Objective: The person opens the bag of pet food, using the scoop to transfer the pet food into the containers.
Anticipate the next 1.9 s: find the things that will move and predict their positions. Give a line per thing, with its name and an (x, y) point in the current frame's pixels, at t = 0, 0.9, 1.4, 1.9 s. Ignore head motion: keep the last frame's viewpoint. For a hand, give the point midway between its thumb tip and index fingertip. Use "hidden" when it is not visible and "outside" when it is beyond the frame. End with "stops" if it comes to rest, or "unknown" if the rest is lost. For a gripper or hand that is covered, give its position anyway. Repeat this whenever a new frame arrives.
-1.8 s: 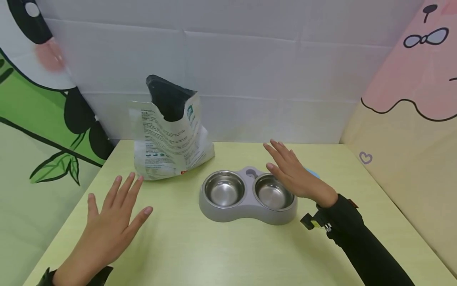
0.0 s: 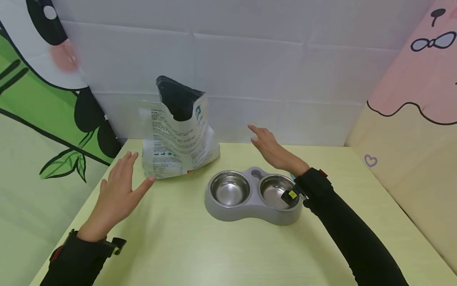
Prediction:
left hand: (139, 165) (137, 142) (140, 132) (140, 123)
right hand: (245, 133) (231, 128) (231, 121) (229, 110)

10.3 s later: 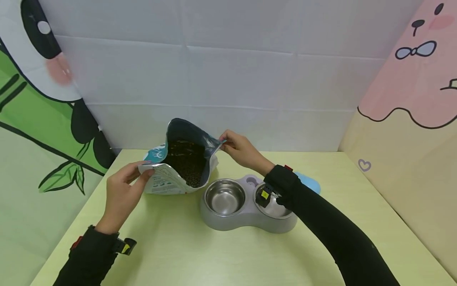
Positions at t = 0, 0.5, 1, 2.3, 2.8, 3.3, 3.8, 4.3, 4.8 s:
right hand: (215, 146) (216, 147) (217, 150) (263, 158) (273, 165) (289, 173) (303, 181) (312, 190) (317, 202)

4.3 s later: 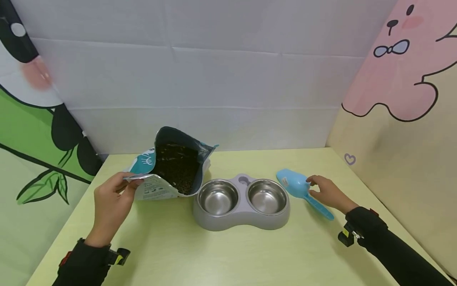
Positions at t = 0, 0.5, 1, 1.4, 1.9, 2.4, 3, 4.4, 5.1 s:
light blue plastic scoop: (298, 187) (298, 187) (299, 185) (298, 184) (298, 185) (303, 179) (302, 169) (279, 161) (265, 159)
right hand: (301, 186) (306, 197) (306, 204) (305, 203) (306, 201) (310, 195) (311, 189) (291, 182) (285, 181)

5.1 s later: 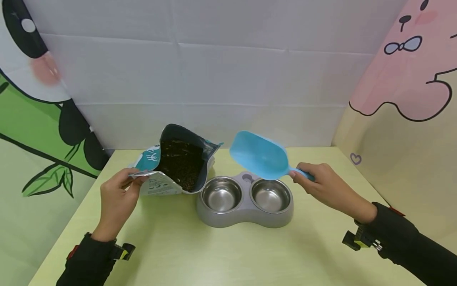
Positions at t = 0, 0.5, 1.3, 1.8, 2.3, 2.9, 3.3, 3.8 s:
light blue plastic scoop: (264, 157) (248, 158) (217, 157) (209, 156) (196, 153) (192, 150) (192, 144) (189, 140)
right hand: (288, 180) (279, 178) (248, 172) (232, 164) (215, 165) (212, 162) (210, 157) (205, 154)

